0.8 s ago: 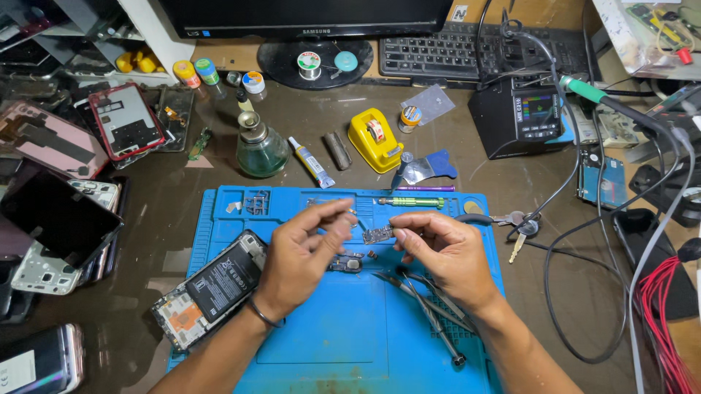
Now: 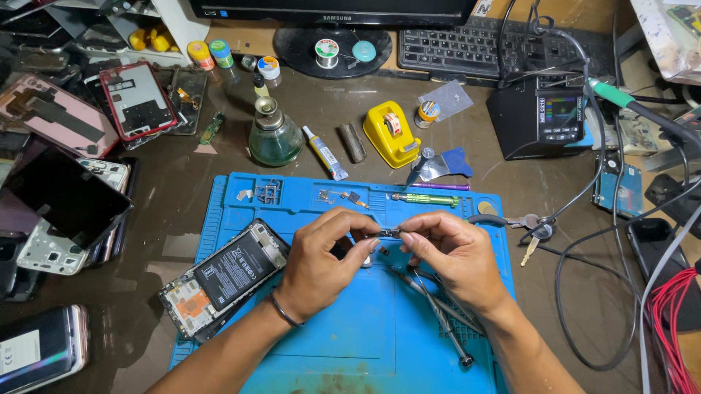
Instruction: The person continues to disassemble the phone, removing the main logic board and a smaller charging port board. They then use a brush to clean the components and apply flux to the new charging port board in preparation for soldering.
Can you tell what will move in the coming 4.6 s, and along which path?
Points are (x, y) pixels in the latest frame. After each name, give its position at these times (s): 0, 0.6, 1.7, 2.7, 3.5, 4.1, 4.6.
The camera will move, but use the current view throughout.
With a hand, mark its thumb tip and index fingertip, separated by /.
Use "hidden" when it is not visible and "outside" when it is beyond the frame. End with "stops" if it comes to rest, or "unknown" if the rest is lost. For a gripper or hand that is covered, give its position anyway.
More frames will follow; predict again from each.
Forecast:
small charging port circuit board: (386, 234) (384, 237) (384, 234) (351, 292) (347, 301) stops
left hand: (374, 237)/(381, 224) (368, 234)/(376, 251) (380, 245)/(380, 248) (342, 313)/(341, 311) (276, 339)/(270, 288) (255, 370)/(323, 331) (256, 330)/(255, 297)
right hand: (406, 236)/(404, 225) (400, 246)/(403, 235) (402, 243)/(400, 230) (477, 206)/(457, 199) (457, 276)/(451, 246) (514, 251)/(510, 240) outside

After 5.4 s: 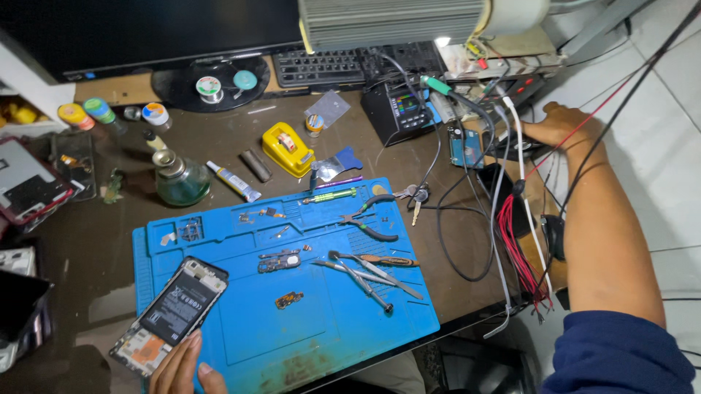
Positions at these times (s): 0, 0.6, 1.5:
left hand: (202, 361)/(196, 338) (219, 357)/(220, 330) (212, 342)/(215, 320)
right hand: (504, 122)/(545, 120) (585, 134)/(607, 127) (512, 126)/(547, 108)

